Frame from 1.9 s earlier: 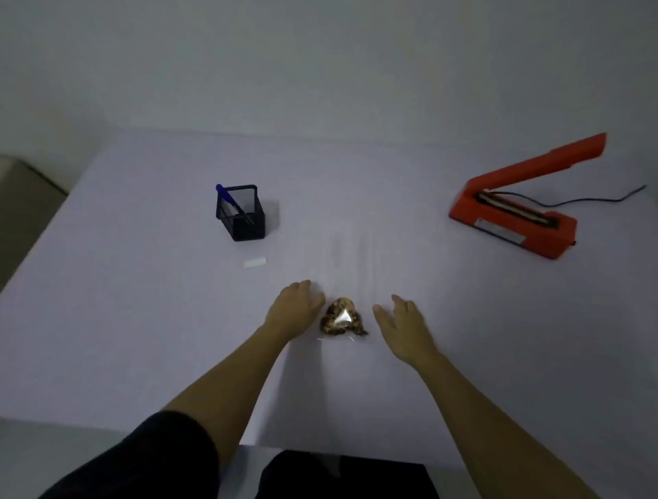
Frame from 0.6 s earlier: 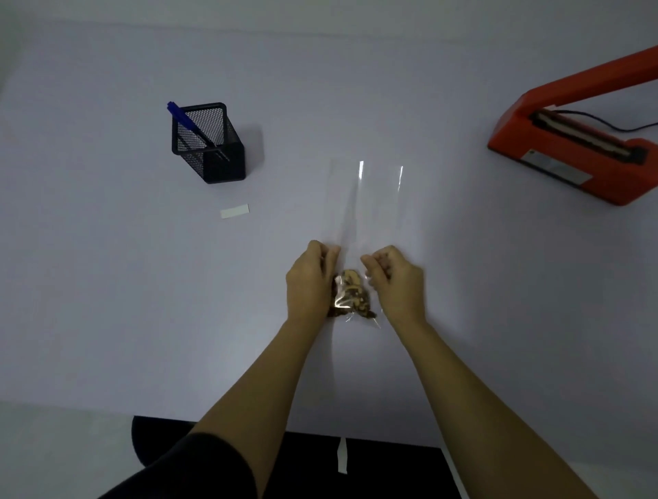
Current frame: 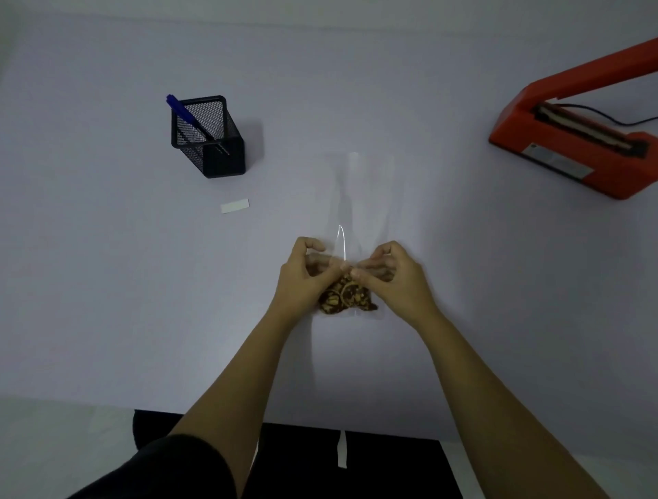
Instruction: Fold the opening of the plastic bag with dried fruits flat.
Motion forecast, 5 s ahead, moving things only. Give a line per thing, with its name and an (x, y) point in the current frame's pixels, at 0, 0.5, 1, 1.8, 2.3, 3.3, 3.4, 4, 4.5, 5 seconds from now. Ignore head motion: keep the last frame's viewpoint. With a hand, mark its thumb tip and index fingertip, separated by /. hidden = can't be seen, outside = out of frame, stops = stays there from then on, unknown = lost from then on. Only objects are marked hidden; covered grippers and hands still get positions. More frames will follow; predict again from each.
clear plastic bag of dried fruit: (352, 245) (350, 246) (357, 255) (360, 259) (361, 267) (351, 268) (350, 268) (354, 268) stops
left hand: (344, 264)/(328, 251) (345, 280)/(340, 249) (343, 280)/(346, 266) (334, 275)/(323, 244) (325, 273)/(326, 261) (321, 268)/(325, 269) (329, 269)/(330, 270) (333, 261)/(336, 255) (343, 266)/(340, 215) (341, 266)/(338, 204)
right hand: (353, 272)/(371, 262) (357, 278)/(358, 258) (366, 279)/(367, 256) (383, 278)/(397, 266) (372, 278)/(373, 268) (363, 272)/(360, 273) (365, 271)/(359, 273) (371, 268)/(363, 263) (363, 266)/(370, 220) (363, 269)/(377, 207)

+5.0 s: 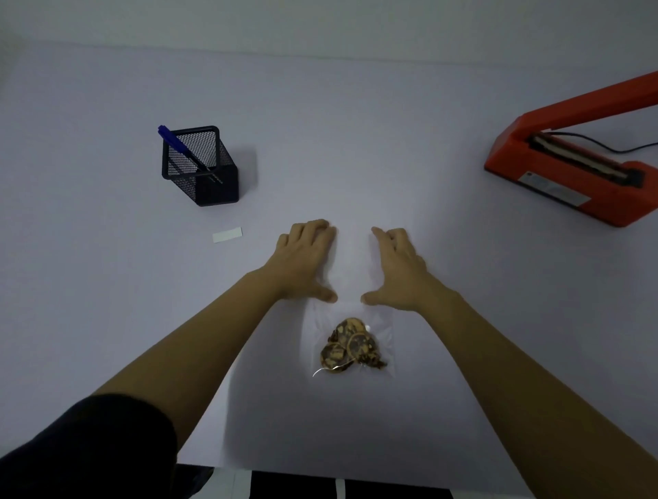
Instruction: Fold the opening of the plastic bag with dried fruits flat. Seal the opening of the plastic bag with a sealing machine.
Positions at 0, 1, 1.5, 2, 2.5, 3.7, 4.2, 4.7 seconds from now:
clear plastic bag of dried fruit: (353, 299) (352, 299) (351, 299) (352, 299) (353, 296) (366, 333) stops
red heat sealing machine: (577, 172) (577, 172) (577, 172) (577, 172) (577, 172) (581, 200) (577, 229) (582, 232)
left hand: (337, 295)/(334, 231) (337, 295)/(335, 230) (332, 299)/(332, 288) (335, 292)/(337, 246) (342, 290)/(339, 223) (515, 209)/(502, 152) (513, 219)/(499, 164) (543, 166)/(533, 146)
right hand: (360, 298)/(374, 234) (362, 297)/(373, 229) (366, 301)/(365, 283) (362, 296)/(370, 246) (360, 289)/(383, 221) (566, 274)/outside (570, 298)/outside (559, 301)/(650, 271)

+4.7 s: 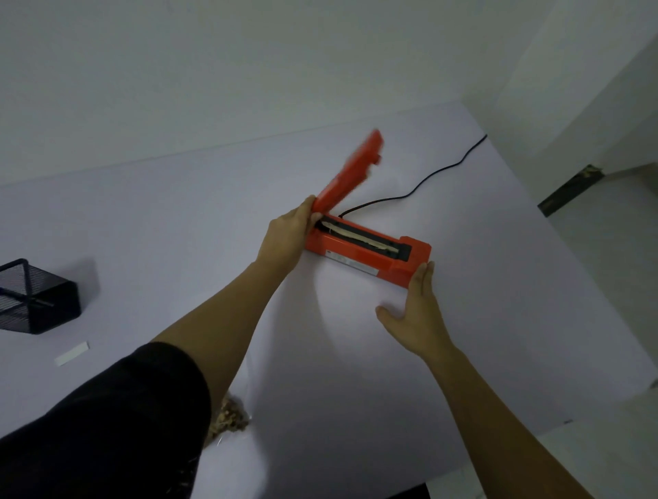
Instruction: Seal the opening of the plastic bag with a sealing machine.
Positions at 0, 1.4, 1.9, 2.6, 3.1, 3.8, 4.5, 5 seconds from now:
clear plastic bag of dried fruit: (233, 401) (243, 327) (330, 301) (340, 299) stops
red heat sealing machine: (367, 248) (362, 244) (362, 244) (362, 244) (362, 244) (365, 243) (355, 243) (353, 245)
left hand: (316, 210)/(311, 195) (212, 319)/(220, 324) (309, 273)/(313, 284) (318, 273)/(324, 279) (320, 272)/(325, 280) stops
right hand: (375, 306)/(424, 261) (277, 305)/(271, 309) (371, 281)/(366, 281) (380, 280)/(377, 289) (356, 157)/(349, 118) (389, 161)/(385, 166) (402, 235)/(400, 215) (404, 235)/(401, 217)

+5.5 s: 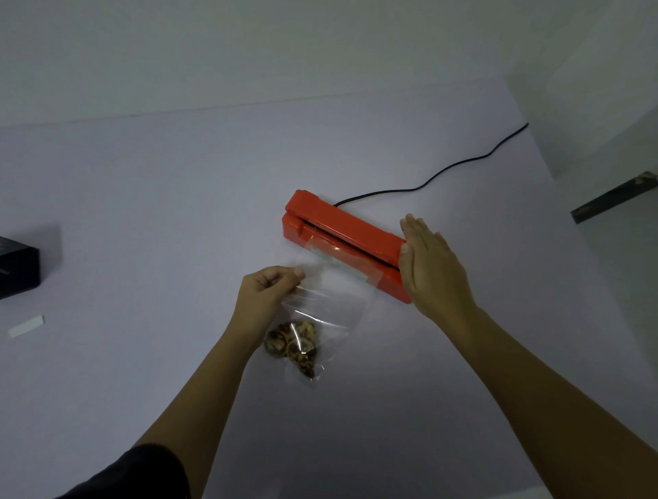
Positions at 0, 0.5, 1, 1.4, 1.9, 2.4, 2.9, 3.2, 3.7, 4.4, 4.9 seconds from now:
clear plastic bag of dried fruit: (320, 307) (321, 306) (321, 306) (320, 307) (314, 312) (315, 308) (330, 304) (340, 293) (345, 294) (323, 303) (240, 329)
red heat sealing machine: (350, 241) (351, 240) (351, 240) (348, 241) (353, 247) (353, 246) (354, 242) (352, 242) (350, 241) (351, 243) (366, 235)
left hand: (301, 271)/(305, 281) (302, 272)/(308, 279) (302, 272)/(307, 279) (301, 272)/(307, 277) (299, 273)/(305, 277) (300, 267)/(307, 273) (321, 228)/(315, 248) (326, 230)/(324, 236) (342, 235)/(324, 233) (278, 254)/(277, 260) (174, 275)/(177, 282)
right hand: (405, 244)/(406, 219) (408, 242)/(408, 219) (409, 243)/(408, 218) (400, 240)/(407, 210) (318, 152)/(355, 70) (312, 154)/(320, 102) (384, 297)/(400, 226) (387, 293)/(397, 245) (389, 292)/(400, 249) (380, 295)/(407, 217) (255, 375)/(267, 334)

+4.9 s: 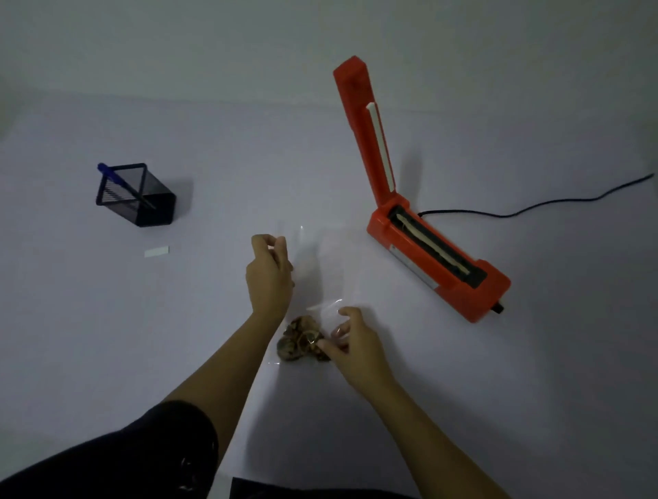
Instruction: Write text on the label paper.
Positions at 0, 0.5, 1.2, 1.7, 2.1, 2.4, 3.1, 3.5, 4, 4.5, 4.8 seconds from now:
clear plastic bag of dried fruit: (318, 298) (295, 296) stops
blue marker pen: (125, 185) (125, 185) (125, 185) (114, 171) (137, 142) (169, 158) (183, 215) (194, 214) (206, 243) (208, 268) (213, 270)
small blue pen cap: hidden hidden hidden hidden (114, 172) hidden hidden hidden (92, 276) stops
small white label paper: (156, 251) (156, 251) (156, 251) (156, 251) (156, 251) (156, 251) (156, 251) (156, 251) (156, 251) (171, 267) (166, 282)
left hand: (277, 239)/(278, 246) (278, 238)/(270, 237) (77, 184)/(89, 180) (81, 183)/(105, 191) (96, 175)/(97, 159) (111, 191)/(118, 182) (120, 242)/(136, 262) (82, 297)/(93, 301) (95, 269)/(70, 259) (156, 277)/(157, 270) (151, 283)/(154, 271)
right hand: (318, 342)/(334, 311) (297, 334)/(321, 308) (113, 156)/(119, 145) (89, 145)/(94, 140) (135, 91)/(131, 88) (140, 114)/(150, 124) (167, 207)/(152, 222) (178, 189)/(163, 215) (161, 229)/(163, 244) (168, 248)/(160, 259) (167, 254)/(174, 274)

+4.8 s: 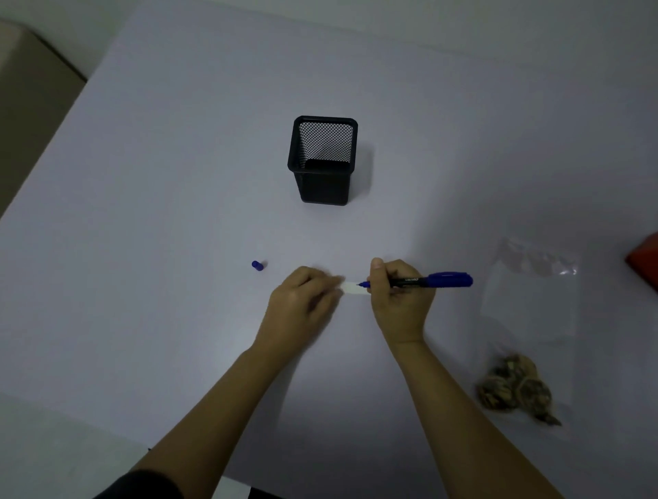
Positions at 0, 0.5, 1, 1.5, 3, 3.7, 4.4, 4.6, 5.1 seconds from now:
blue marker pen: (416, 282) (407, 285) (402, 289) (401, 290) (402, 290) (397, 287) (391, 285) stops
left hand: (336, 287)/(336, 270) (344, 294)/(340, 282) (349, 299)/(343, 285) (345, 291)/(339, 284) (342, 289)/(343, 284) (338, 285)/(340, 276) stops
right hand: (379, 257)/(374, 282) (368, 265)/(370, 289) (365, 268)/(366, 291) (362, 269)/(364, 291) stops

